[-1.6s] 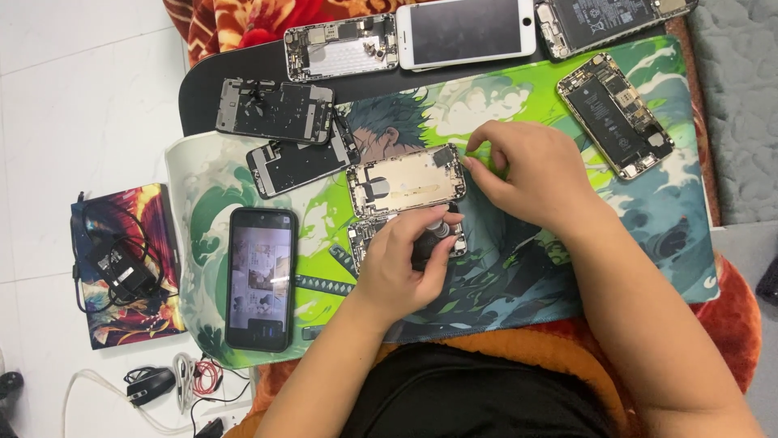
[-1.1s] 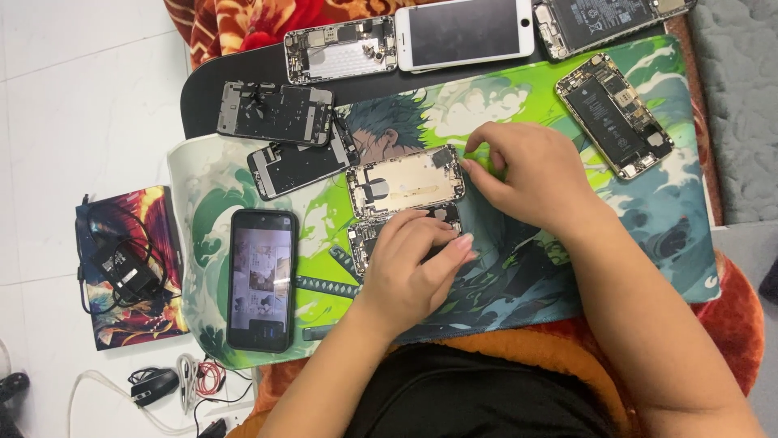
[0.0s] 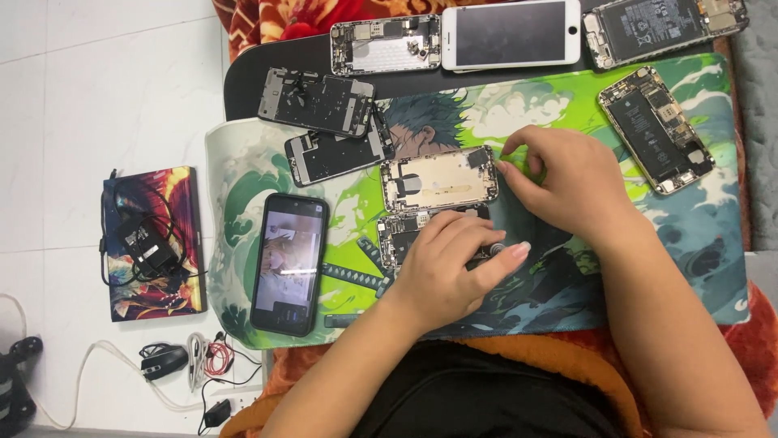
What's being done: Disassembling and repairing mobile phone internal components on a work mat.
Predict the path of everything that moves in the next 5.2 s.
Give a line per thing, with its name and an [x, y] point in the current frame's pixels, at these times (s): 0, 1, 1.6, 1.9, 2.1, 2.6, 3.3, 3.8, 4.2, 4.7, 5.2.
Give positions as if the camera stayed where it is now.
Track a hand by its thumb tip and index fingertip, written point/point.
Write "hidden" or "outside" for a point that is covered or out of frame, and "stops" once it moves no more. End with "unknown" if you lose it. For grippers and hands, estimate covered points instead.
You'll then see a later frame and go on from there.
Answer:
small silver precision screwdriver: [494, 248] [494, 246] [447, 217] [425, 202] [406, 192] [416, 179] [412, 184] [413, 186] [414, 186] [417, 187] [399, 196]
left hand: [504, 257]/[530, 244] [491, 248]/[528, 244] [501, 248]/[521, 237] [441, 214]/[408, 180] [424, 198]/[379, 177] [433, 186]/[393, 162] [433, 189]/[386, 165] [435, 192]/[388, 167] [435, 192]/[389, 167] [435, 194]/[391, 169] [420, 199]/[372, 181]
right hand: [514, 167]/[510, 156] [511, 170]/[510, 155] [512, 171]/[509, 158] [513, 169]/[509, 156] [512, 169]/[507, 156] [513, 165]/[504, 158] [470, 193]/[464, 189] [470, 195]/[465, 193] [470, 196]/[463, 194] [468, 196]/[463, 193] [502, 170]/[495, 168]

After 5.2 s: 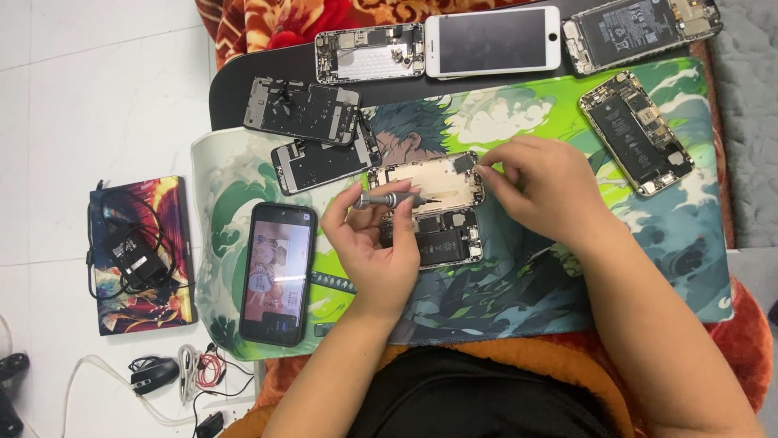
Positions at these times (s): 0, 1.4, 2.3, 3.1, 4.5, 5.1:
small silver precision screwdriver: [388, 200] [480, 224] hidden hidden [403, 194] [409, 188]
left hand: [409, 202]/[360, 185] [487, 227]/[491, 201] [499, 222]/[513, 201] [500, 228]/[517, 208] [421, 199]/[393, 178] [426, 196]/[395, 166]
right hand: [491, 172]/[483, 170] [494, 161]/[499, 178] [490, 163]/[501, 180] [492, 165]/[503, 178] [494, 160]/[498, 179] [494, 162]/[496, 178]

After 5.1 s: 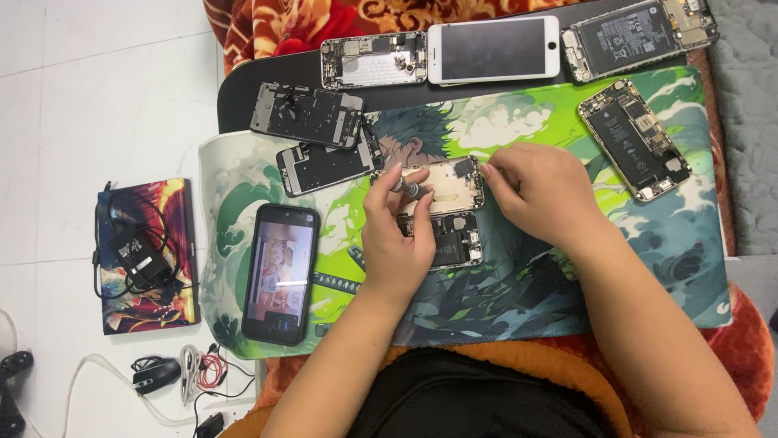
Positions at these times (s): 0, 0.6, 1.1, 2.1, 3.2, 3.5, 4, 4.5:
small silver precision screwdriver: [411, 190] [411, 187] [392, 186] [393, 189] stops
left hand: [428, 197]/[398, 168] [427, 194]/[395, 163] [413, 190]/[357, 163] [413, 194]/[359, 170] [416, 195]/[362, 170] stops
right hand: [494, 165]/[496, 181] [481, 176]/[474, 176] [450, 200]/[443, 194] [444, 201]/[439, 196] [448, 201]/[447, 201] stops

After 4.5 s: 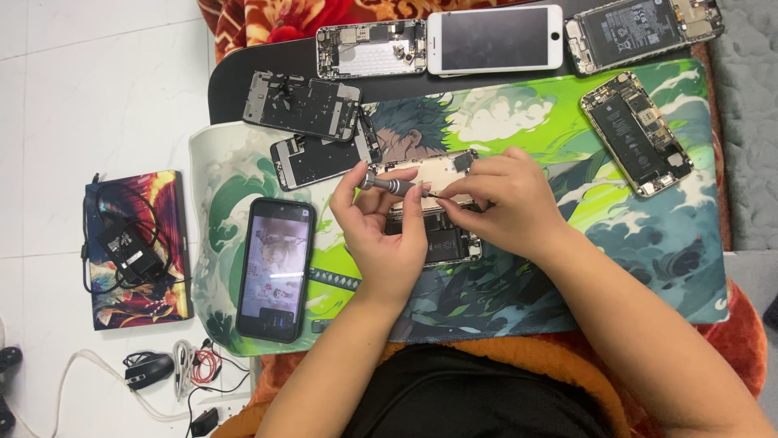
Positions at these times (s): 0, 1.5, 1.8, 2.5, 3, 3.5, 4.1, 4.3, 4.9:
small silver precision screwdriver: [395, 186] [474, 225] [476, 229] [480, 239] [482, 246] [485, 249] [480, 243] [485, 242] [438, 217]
left hand: [417, 191]/[362, 166] [490, 230]/[484, 201] [494, 243]/[514, 228] [494, 242]/[520, 228] [500, 246]/[512, 239] [490, 250]/[513, 241] [493, 240]/[516, 236] [493, 244]/[520, 239] [474, 238]/[484, 218]
right hand: [448, 198]/[445, 196] [507, 161]/[502, 163] stops

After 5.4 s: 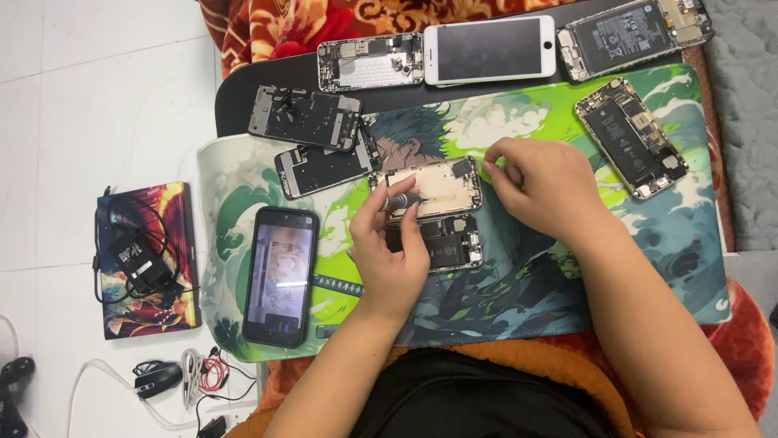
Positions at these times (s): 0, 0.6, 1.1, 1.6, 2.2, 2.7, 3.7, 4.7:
small silver precision screwdriver: [400, 201] [412, 192] [399, 198] [403, 202] [403, 203] [403, 202] [413, 201] [438, 216]
left hand: [412, 208]/[383, 185] [423, 200]/[398, 170] [417, 205]/[367, 182] [423, 206]/[372, 186] [422, 206]/[372, 185] [423, 207]/[372, 185] [428, 213]/[402, 177] [457, 221]/[452, 194]
right hand: [498, 168]/[494, 169] [498, 169]/[494, 169] [454, 206]/[449, 200] [452, 204]/[448, 203] [453, 204]/[448, 205] [454, 207]/[448, 199] [490, 179]/[488, 171] [494, 178]/[491, 168]

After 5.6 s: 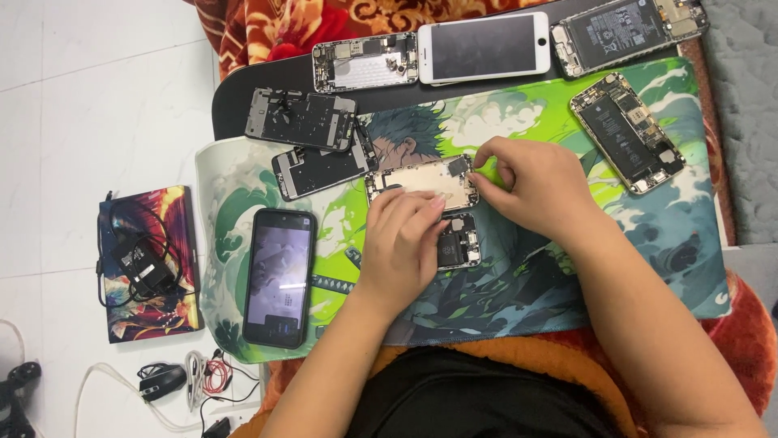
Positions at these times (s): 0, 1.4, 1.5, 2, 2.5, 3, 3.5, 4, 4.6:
left hand: [446, 217]/[442, 199] [395, 200]/[357, 178] [394, 200]/[354, 179] [396, 201]/[355, 179] [399, 201]/[359, 179] [399, 202]/[358, 181] stops
right hand: [484, 179]/[483, 169] [467, 186]/[466, 180] [453, 199]/[448, 192] [435, 201]/[429, 200] stops

